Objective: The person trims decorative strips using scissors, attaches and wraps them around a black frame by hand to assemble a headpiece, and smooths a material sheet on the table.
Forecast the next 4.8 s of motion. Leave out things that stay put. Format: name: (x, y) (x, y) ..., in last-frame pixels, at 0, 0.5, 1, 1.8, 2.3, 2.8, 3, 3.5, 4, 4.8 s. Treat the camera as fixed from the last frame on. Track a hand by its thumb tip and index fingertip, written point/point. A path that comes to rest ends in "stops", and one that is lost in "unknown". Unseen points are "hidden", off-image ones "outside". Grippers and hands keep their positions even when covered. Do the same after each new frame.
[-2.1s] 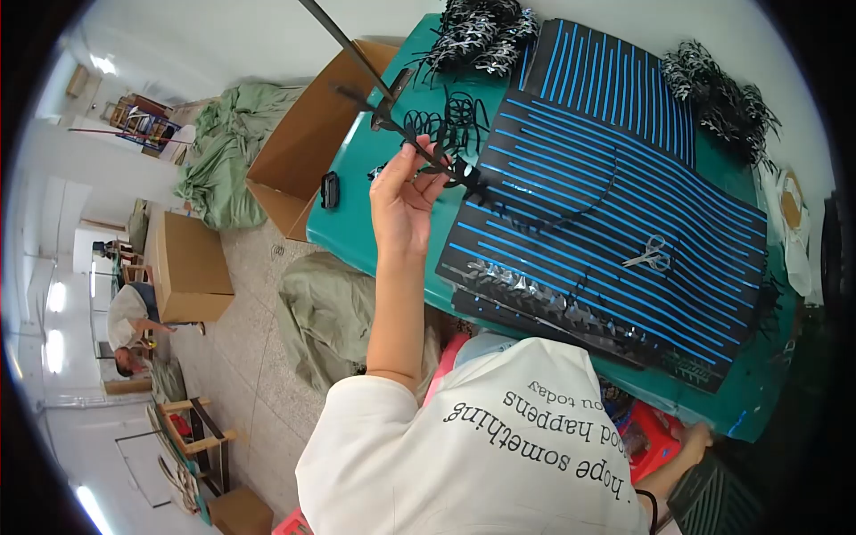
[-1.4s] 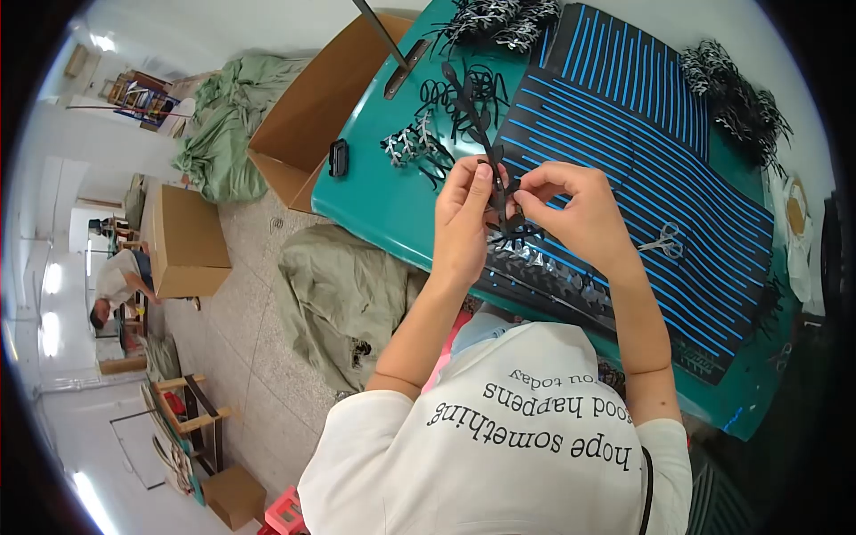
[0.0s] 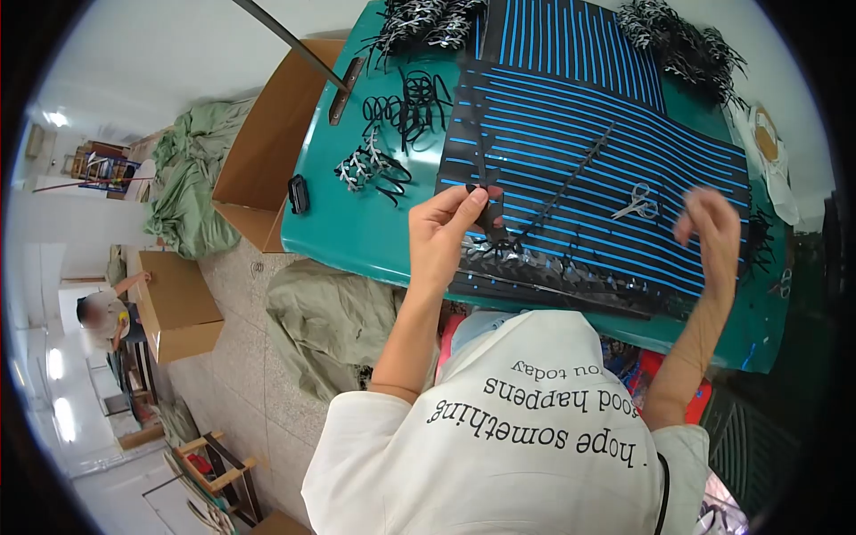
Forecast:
black and silver leaf-patterned strip: (496, 234) (524, 219) (534, 223) (554, 220) (555, 225) (558, 224) (563, 210) (534, 224) (530, 210) (546, 218)
left hand: (484, 195)/(493, 199) (516, 204)/(518, 202) (518, 180)/(532, 186) (527, 175)/(542, 188) (549, 210)/(552, 198) (552, 204)/(556, 193) (557, 205)/(558, 202) (523, 207)/(523, 205) (500, 172)/(508, 176) (506, 209)/(534, 206)
right hand: (687, 201)/(680, 194) (564, 228)/(564, 220) (557, 219)/(560, 214) (560, 207)/(560, 202) (563, 212)/(563, 207) (568, 214)/(571, 208) (563, 216)/(568, 213) (625, 190)/(623, 194) (619, 254)/(619, 239) (545, 219)/(547, 216)

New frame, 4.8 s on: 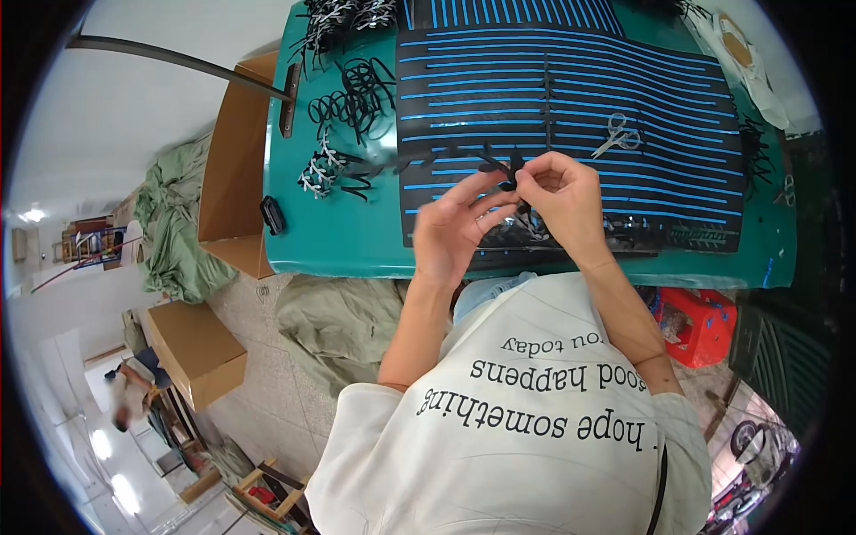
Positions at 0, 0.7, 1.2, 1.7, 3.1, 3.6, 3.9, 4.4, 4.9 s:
black and silver leaf-patterned strip: (515, 181) (515, 202) (499, 176) (514, 206) (527, 216) (581, 191) (583, 196) (574, 201) (578, 212)
left hand: (466, 184)/(497, 171) (494, 178)/(494, 176) (498, 179)/(500, 178) (497, 186)/(499, 187) (501, 198)/(516, 164) (454, 224)/(462, 175) (368, 498)/(343, 502) (467, 262)/(476, 260) (584, 203)/(585, 179)
right hand: (516, 182)/(518, 177) (508, 177)/(512, 178) (505, 175)/(515, 177) (604, 156)/(598, 156) (546, 184)/(541, 178) (631, 140)/(623, 133) (656, 145)/(650, 136) (631, 183)/(625, 173) (635, 267)/(640, 264)

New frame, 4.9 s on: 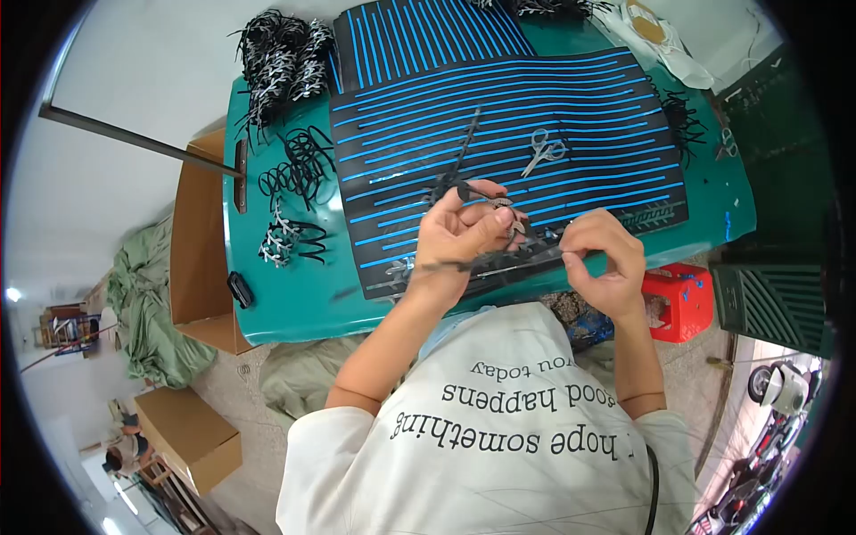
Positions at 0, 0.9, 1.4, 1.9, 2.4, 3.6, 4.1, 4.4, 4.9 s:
black and silver leaf-patterned strip: (506, 221) (478, 158) (473, 166) (463, 181) (472, 193) (494, 220) (491, 223) (484, 219) (493, 221)
small silver scissors: (542, 154) (542, 154) (546, 159) (570, 157) (538, 238) (547, 250) (559, 258) (554, 257) (553, 252)
left hand: (507, 211)/(507, 190) (481, 159)/(479, 168) (493, 182)/(490, 183) (479, 202)/(472, 199) (490, 219)/(480, 216) (504, 238)/(492, 238) (500, 237)/(479, 201) (494, 236)/(470, 200) (503, 235)/(477, 199)
right hand: (574, 255)/(577, 250) (570, 144)/(559, 129) (574, 159)/(560, 141) (582, 177)/(575, 160) (556, 285)/(537, 249) (565, 292)/(557, 264) (578, 300)/(560, 272) (566, 301)/(553, 274) (567, 296)/(558, 270)

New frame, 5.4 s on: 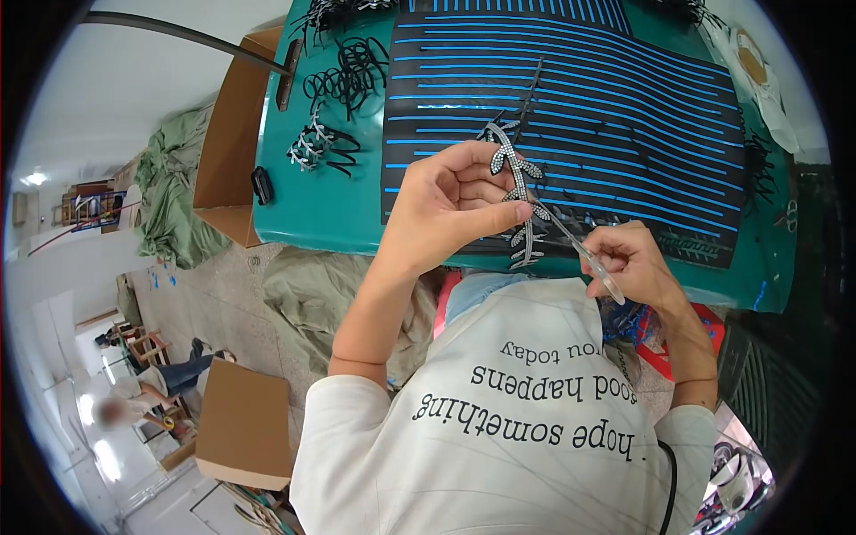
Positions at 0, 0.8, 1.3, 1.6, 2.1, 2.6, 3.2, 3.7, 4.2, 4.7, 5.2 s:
black and silver leaf-patterned strip: (522, 191) (495, 159) (500, 166) (502, 170) (495, 172) (508, 180) (449, 155) (330, 219) (636, 203) (739, 357) (759, 422)
small silver scissors: (579, 246) (557, 235) (539, 221) (533, 217) (545, 219) (589, 232) (604, 147) stops
left hand: (524, 214)/(512, 161) (509, 173)/(484, 143) (515, 179)/(492, 160) (519, 184)/(494, 165) (513, 187)/(486, 163) (519, 210)/(504, 161) (428, 183)/(428, 134) (333, 278)/(327, 212) (430, 291)/(447, 245) unknown
right hand: (583, 307)/(592, 267) (584, 284)/(547, 282) (563, 263)/(523, 262) (558, 258)/(513, 260) (555, 253)/(532, 257) (590, 286)/(600, 250) (610, 169)/(612, 163) (548, 154)/(527, 152) unknown

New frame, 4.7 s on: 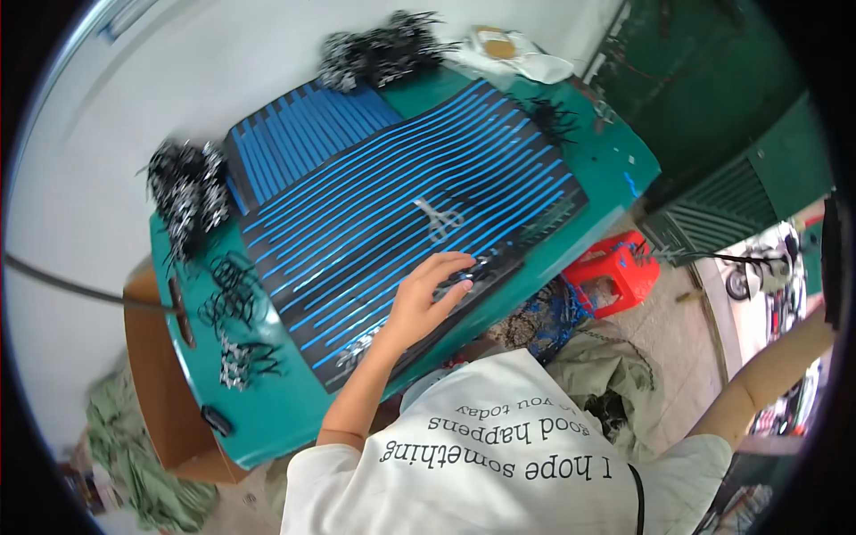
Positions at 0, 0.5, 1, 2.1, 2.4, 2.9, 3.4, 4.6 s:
black and silver leaf-patterned strip: (626, 228) (704, 228) (671, 232) (656, 217) (661, 210) (671, 229) (650, 243) (521, 290)
black spiral cord: hidden hidden hidden (515, 71) (538, 55) (558, 99) (607, 224) (496, 294)

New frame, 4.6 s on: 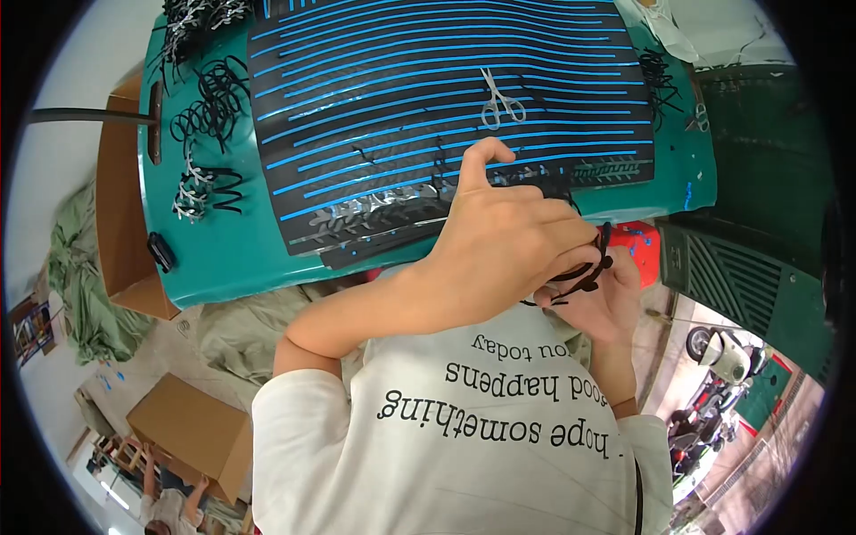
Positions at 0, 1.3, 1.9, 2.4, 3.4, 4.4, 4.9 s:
black and silver leaf-patterned strip: (588, 277) (605, 299) (599, 314) (599, 323) (706, 245) (713, 257) (688, 247)
black spiral cord: (555, 261) (559, 289) (545, 302) (562, 311) (661, 274) (673, 294) (645, 311)
left hand: (580, 251)/(579, 239) (608, 274)/(640, 242) (599, 293)/(620, 273) (609, 297)/(621, 281) (714, 222)/(710, 202) (721, 235)/(710, 217) (752, 221)/(715, 209)
right hand: (614, 246)/(578, 231) (620, 256)/(598, 268) (612, 270)/(600, 297) (622, 282)/(598, 291) (699, 267)/(698, 255) (710, 277)/(699, 263) (692, 264)/(687, 275)

